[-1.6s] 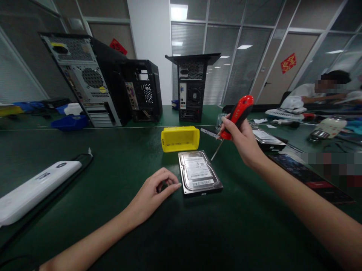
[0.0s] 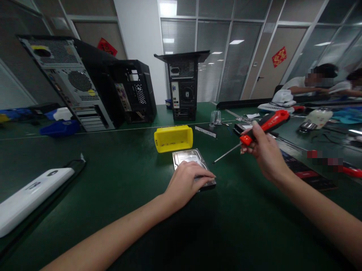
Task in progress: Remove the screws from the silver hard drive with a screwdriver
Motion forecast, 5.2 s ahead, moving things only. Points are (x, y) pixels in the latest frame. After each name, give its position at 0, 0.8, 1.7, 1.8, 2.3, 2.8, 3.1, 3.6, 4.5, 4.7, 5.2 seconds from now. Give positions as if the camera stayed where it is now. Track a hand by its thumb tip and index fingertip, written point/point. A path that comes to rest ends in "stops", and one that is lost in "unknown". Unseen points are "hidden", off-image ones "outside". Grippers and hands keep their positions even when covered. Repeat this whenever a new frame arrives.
red and black screwdriver: (259, 129) (262, 130) (257, 134) (259, 133) (261, 134) (259, 134) (263, 131) (249, 137) (251, 135) (269, 125) (264, 129)
left hand: (210, 180)/(214, 180) (211, 178)/(212, 158) (213, 180)/(219, 168) (213, 181)/(219, 168) (213, 181)/(219, 164) (211, 181)/(213, 180) (211, 181)/(215, 182) (213, 189)/(219, 179) (215, 189)/(217, 180) (217, 187)/(221, 183) (219, 190)/(221, 191)
right hand: (253, 123)/(243, 134) (251, 131)/(240, 141) (240, 136)/(241, 148) (241, 136)/(241, 146) (242, 136)/(241, 146) (240, 137)/(242, 148) (245, 132)/(243, 144) (235, 137)/(239, 149) (235, 135)/(240, 149) (254, 124)/(256, 138) (252, 126)/(253, 140)

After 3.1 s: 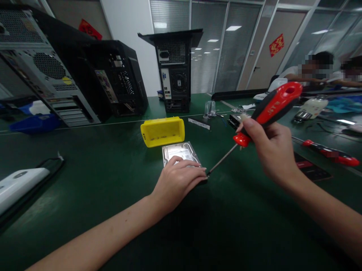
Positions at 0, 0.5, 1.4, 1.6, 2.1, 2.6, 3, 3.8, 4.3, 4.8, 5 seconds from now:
red and black screwdriver: (262, 118) (246, 126) (248, 124) (269, 111) (263, 117) (261, 121) (259, 121) (265, 120) stops
small silver screw: hidden (210, 182) (210, 182) (210, 181) (208, 177) (206, 174) (206, 176) (209, 175) stops
left hand: (203, 177)/(207, 178) (205, 186)/(211, 174) (206, 185)/(210, 175) (209, 183)/(214, 178) (210, 187)/(213, 187) (203, 176)/(205, 176) (200, 182)/(203, 175) (206, 179)/(210, 178) (206, 179)/(212, 180) (206, 175)/(207, 176) (206, 176)/(207, 178)
right hand: (241, 120)/(238, 135) (229, 126)/(234, 141) (229, 125)/(235, 141) (251, 110)/(252, 127) (248, 113)/(249, 129) (239, 122)/(236, 134) (238, 124)/(237, 136) (241, 121)/(243, 138) stops

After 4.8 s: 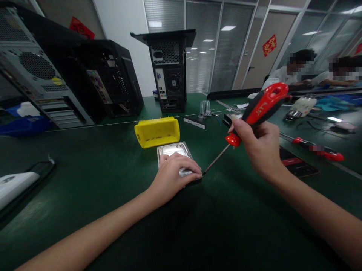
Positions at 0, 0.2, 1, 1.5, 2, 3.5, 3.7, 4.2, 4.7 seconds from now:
red and black screwdriver: (252, 119) (252, 119) (250, 121) (249, 121) (249, 121) (239, 127) (232, 135) (217, 141) (214, 144)
small silver screw: (203, 174) (202, 174) (201, 175) (201, 176) (202, 176) (159, 184) (158, 188) (162, 187) (164, 189)
left hand: (200, 175)/(201, 176) (200, 175)/(201, 177) (195, 178)/(203, 178) (195, 181)/(200, 180) (198, 176)/(202, 178) (155, 185)/(157, 181) (151, 190)/(157, 188) (154, 189)/(162, 190) (157, 191)/(163, 187)
right hand: (231, 120)/(232, 136) (230, 121)/(232, 136) (228, 123)/(230, 138) (227, 124)/(230, 139) (227, 123)/(229, 137) (221, 127)/(221, 139) (210, 137)/(209, 142) (195, 147)/(195, 151) (192, 151)/(194, 157)

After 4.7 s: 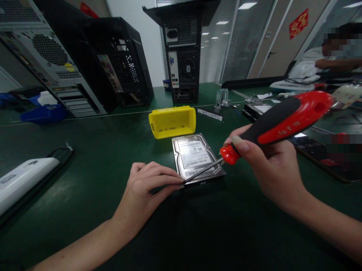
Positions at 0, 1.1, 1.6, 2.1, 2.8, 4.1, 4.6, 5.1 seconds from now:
red and black screwdriver: (264, 133) (267, 133) (268, 133) (268, 134) (271, 137) (276, 142) (262, 130) (188, 104)
left hand: (176, 184)/(183, 181) (176, 183)/(179, 182) (170, 183)/(181, 184) (171, 183)/(179, 182) (171, 183)/(178, 183) (181, 188)/(180, 179) stops
right hand: (228, 142)/(228, 150) (230, 142)/(232, 149) (230, 144)/(232, 152) (229, 144)/(230, 148) (229, 147)/(232, 153) (230, 154)/(232, 153) (219, 148)/(220, 148) (169, 139)/(164, 111)

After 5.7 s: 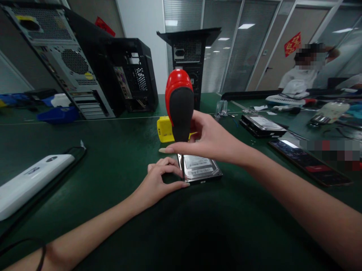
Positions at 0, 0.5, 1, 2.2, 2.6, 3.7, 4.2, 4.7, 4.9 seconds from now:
red and black screwdriver: (180, 114) (176, 116) (185, 113) (189, 112) (189, 112) (189, 111) (181, 114) (180, 113) (189, 112)
right hand: (166, 153)/(166, 127) (169, 106)/(159, 89) (184, 115)/(175, 75) (181, 81)/(172, 77) (185, 76)/(171, 78) (176, 93)/(165, 82) (172, 82)/(164, 88) (174, 75)/(157, 90) (172, 86)/(169, 90)

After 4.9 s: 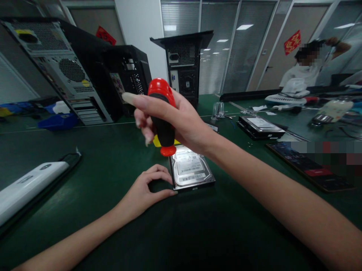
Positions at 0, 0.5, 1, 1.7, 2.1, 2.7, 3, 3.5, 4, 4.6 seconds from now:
red and black screwdriver: (163, 122) (162, 122) (158, 123) (146, 124) (147, 124) (154, 123) (151, 124) (152, 122) (153, 122) (158, 122)
right hand: (134, 98)/(143, 99) (127, 104)/(138, 93) (130, 97)/(136, 89) (133, 80)/(116, 93) (134, 83)/(123, 93) (128, 98)/(138, 97) (122, 98)/(116, 84) (131, 88)/(127, 89) (132, 90)/(127, 87) (134, 96)/(134, 88)

